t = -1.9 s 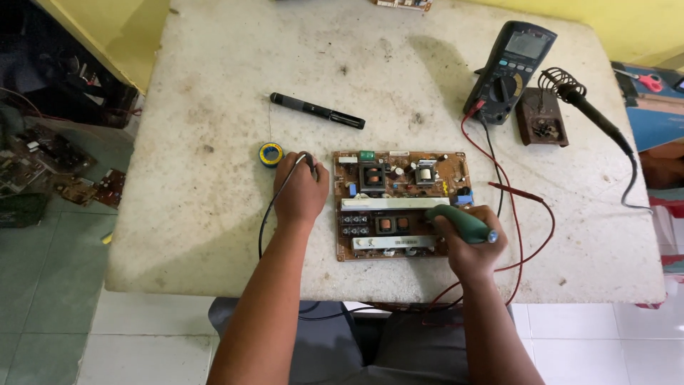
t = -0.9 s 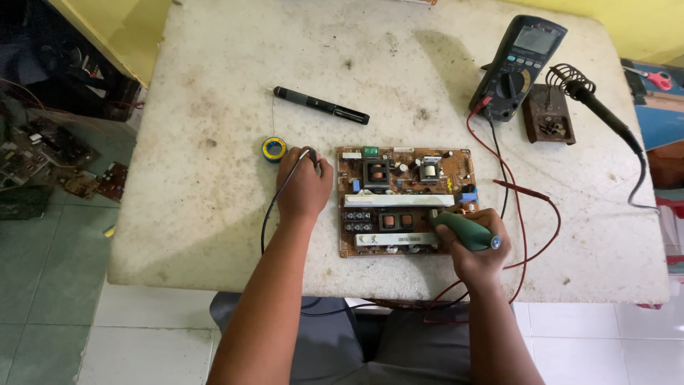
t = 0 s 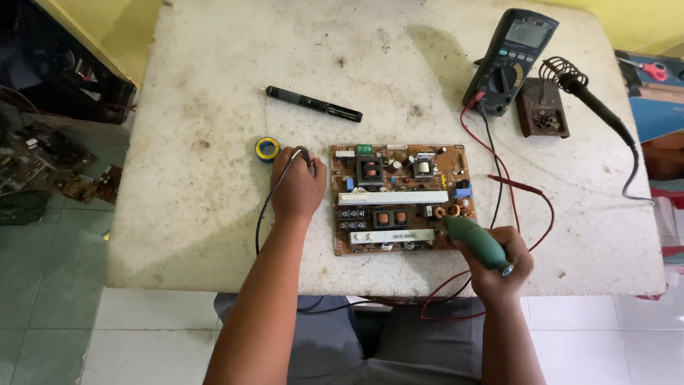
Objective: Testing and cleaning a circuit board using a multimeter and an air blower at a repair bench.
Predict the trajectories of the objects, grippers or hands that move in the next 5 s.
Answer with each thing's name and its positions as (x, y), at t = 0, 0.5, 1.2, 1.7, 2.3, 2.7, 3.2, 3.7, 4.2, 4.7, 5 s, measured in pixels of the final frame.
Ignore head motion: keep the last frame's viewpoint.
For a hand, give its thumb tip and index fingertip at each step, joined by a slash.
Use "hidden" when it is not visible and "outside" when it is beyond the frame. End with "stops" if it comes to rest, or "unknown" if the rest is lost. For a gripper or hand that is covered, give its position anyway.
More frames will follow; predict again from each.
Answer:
green rubber air blower: (477, 242) (484, 241) (497, 241) (503, 243) (506, 234) (500, 190) (496, 162) (480, 145) (478, 138) (461, 130) (453, 129)
right hand: (458, 241)/(483, 241) (467, 242)/(494, 247) (475, 247)/(509, 244) (487, 240)/(506, 255) (488, 235)/(510, 244) (484, 189)/(509, 194) (477, 171)/(509, 168) (463, 153)/(490, 144) (464, 148)/(492, 141) (451, 144)/(473, 135) (439, 144)/(463, 130)

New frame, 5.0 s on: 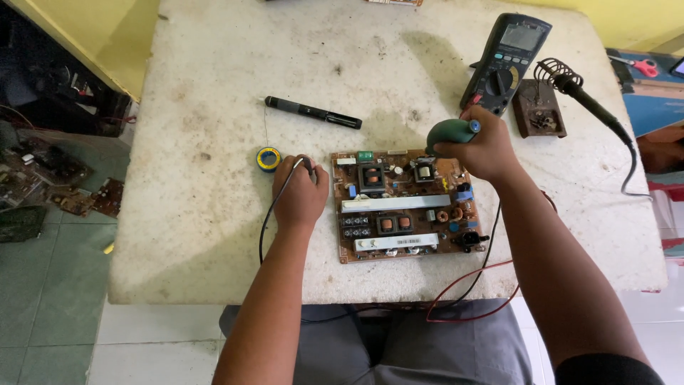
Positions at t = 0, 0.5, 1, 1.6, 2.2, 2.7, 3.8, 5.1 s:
green rubber air blower: (450, 133) (427, 134) (420, 133) (411, 132) (419, 133) (397, 150) (351, 131) (371, 136)
right hand: (437, 149)/(460, 134) (416, 149)/(443, 140) (412, 147)/(436, 139) (403, 146)/(424, 137) (407, 147)/(432, 130) (384, 167)/(401, 153) (347, 147)/(370, 132) (367, 150)/(388, 138)

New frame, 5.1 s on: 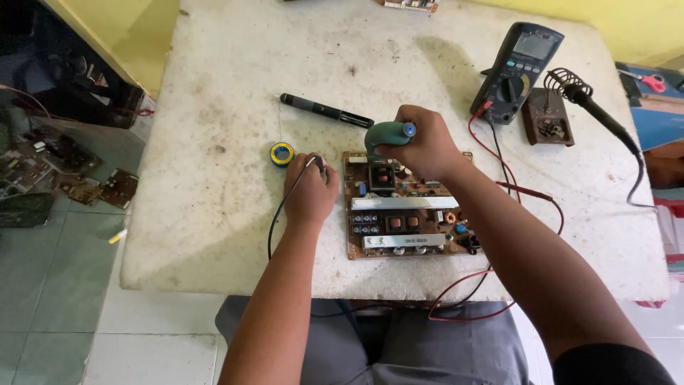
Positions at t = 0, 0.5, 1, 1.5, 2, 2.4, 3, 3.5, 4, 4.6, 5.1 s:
large circuit board, brown and green: (413, 204) (413, 204) (413, 204) (413, 204) (413, 204) (413, 204) (413, 204) (419, 204) (422, 202) (444, 144) (422, 214)
green rubber air blower: (387, 135) (397, 147) (432, 162) (460, 167) (491, 150) (493, 140) (524, 141) (548, 151) stops
left hand: (326, 168)/(323, 170) (325, 167)/(322, 170) (326, 167)/(323, 172) (327, 167)/(323, 172) (327, 167)/(324, 170) (327, 166)/(323, 171) (326, 163)/(323, 166) (374, 192)/(340, 186) (376, 156)/(363, 169) (372, 148)/(347, 118) (336, 232)/(334, 223)
right hand: (381, 149)/(401, 138) (390, 165)/(410, 151) (419, 173)/(445, 166) (446, 188)/(470, 171) (477, 161)/(498, 157) (479, 156)/(503, 143) (518, 164)/(538, 146) (467, 191)/(485, 179) (489, 178)/(484, 176) (518, 158)/(559, 129) (513, 248)/(509, 222)

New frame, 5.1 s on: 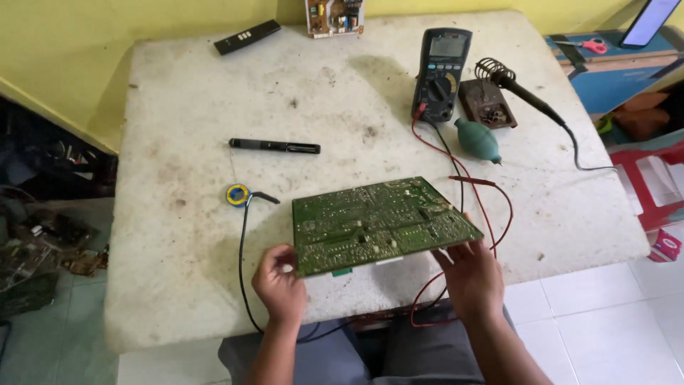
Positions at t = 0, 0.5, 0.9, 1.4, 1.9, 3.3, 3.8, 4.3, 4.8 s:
large circuit board, brown and green: (382, 224) (379, 237) (367, 206) stops
green rubber air blower: (478, 140) (478, 140) (478, 140) (478, 140) (467, 131) (361, 131) stops
red multimeter probe: (472, 180) (472, 180) (472, 180) (472, 180) (472, 180) (472, 180) (472, 180) (488, 186) (488, 192)
left hand: (300, 258)/(293, 251) (318, 285)/(319, 268) (312, 251)/(313, 231) (315, 254)/(302, 270) (319, 252)/(303, 264) (322, 253)/(302, 248) (322, 254)/(300, 247) (318, 254)/(300, 250) (285, 199)/(246, 190)
right hand: (470, 238)/(463, 214) (463, 269)/(458, 236) (446, 239)/(439, 216) (501, 181)/(488, 172) (469, 147)/(479, 115) (445, 203)/(447, 199) (458, 190)/(474, 179) (494, 177)/(484, 176) (496, 184)/(483, 182)

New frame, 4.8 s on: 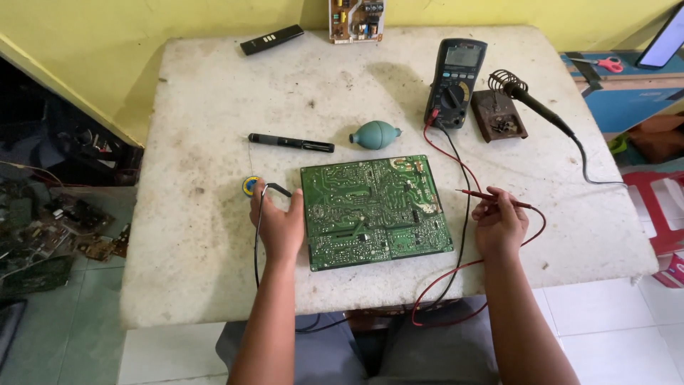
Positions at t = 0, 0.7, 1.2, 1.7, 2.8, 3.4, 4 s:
red multimeter probe: (495, 199) (495, 199) (414, 223) (393, 225) (396, 231) (401, 240) (400, 253)
black multimeter probe: (279, 189) (279, 208) (328, 225) (331, 229) (322, 230) stops
left hand: (298, 193)/(262, 182) (300, 201)/(302, 199) (351, 224)/(347, 216) (349, 226)/(342, 218) (342, 223)/(334, 224) stops
right hand: (504, 193)/(491, 190) (502, 194)/(491, 189) (409, 228)/(418, 227) (387, 225)/(395, 230) (391, 230)/(402, 238) (399, 241)/(410, 248) (397, 252)/(406, 264)

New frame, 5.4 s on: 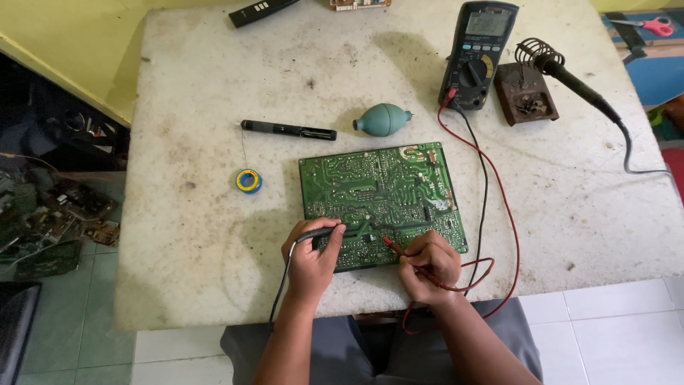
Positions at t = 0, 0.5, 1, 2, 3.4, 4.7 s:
red multimeter probe: (407, 260) (407, 259) (407, 259) (407, 258) (409, 259) (417, 275)
black multimeter probe: (321, 232) (321, 232) (321, 231) (321, 231) (328, 277) (326, 276)
left hand: (344, 224)/(337, 225) (344, 224)/(337, 225) (343, 223)/(336, 224) (344, 225)/(337, 224) (349, 259)/(345, 260) (349, 256)/(345, 260)
right hand: (404, 253)/(414, 266) (404, 252)/(413, 266) (404, 253)/(414, 266) (404, 253)/(415, 266) (407, 255)/(420, 268) (411, 268)/(420, 282)

